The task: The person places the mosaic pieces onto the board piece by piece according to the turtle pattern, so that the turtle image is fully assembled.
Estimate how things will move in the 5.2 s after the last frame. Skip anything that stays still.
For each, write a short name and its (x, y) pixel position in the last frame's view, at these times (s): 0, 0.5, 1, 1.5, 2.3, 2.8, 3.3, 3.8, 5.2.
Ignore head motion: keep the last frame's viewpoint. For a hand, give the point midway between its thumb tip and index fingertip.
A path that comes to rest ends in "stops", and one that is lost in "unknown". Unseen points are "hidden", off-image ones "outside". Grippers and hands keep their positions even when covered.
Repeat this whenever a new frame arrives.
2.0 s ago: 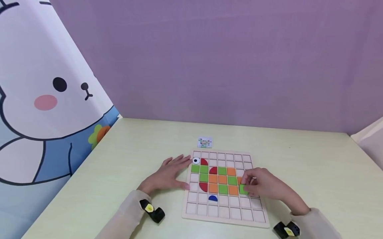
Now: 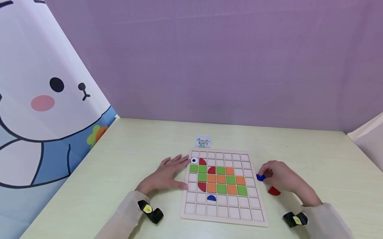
blue semicircle tile: (263, 177) (262, 177) (265, 178) (265, 174) (268, 176) (264, 177) (262, 177) (258, 179) (241, 199)
right hand: (260, 179) (261, 179) (263, 181) (263, 177) (266, 179) (263, 179) (262, 179) (255, 183) (241, 201)

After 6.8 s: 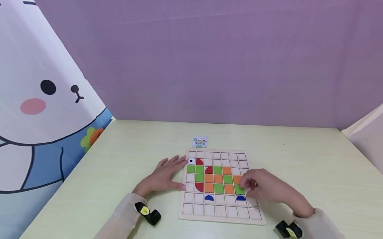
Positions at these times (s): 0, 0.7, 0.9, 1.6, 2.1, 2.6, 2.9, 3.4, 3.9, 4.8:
red quarter-circle tile: (270, 190) (270, 190) (269, 189) (266, 177) (265, 172) (262, 168) (256, 165) (247, 164) (238, 168) (236, 171)
right hand: (243, 192) (264, 185) (265, 187) (264, 181) (261, 176) (258, 173) (253, 166) (246, 165) (237, 168) (235, 171)

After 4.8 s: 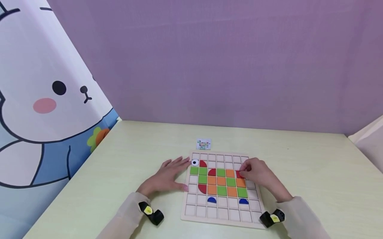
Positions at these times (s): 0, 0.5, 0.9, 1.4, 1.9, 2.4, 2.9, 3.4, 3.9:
blue semicircle tile: (260, 181) (260, 181) (260, 181) (258, 178) (260, 174) (262, 173) (260, 174) (255, 175) (248, 180)
right hand: (238, 174) (237, 175) (244, 175) (257, 179) (259, 176) (260, 177) (259, 177) (253, 178) (246, 183)

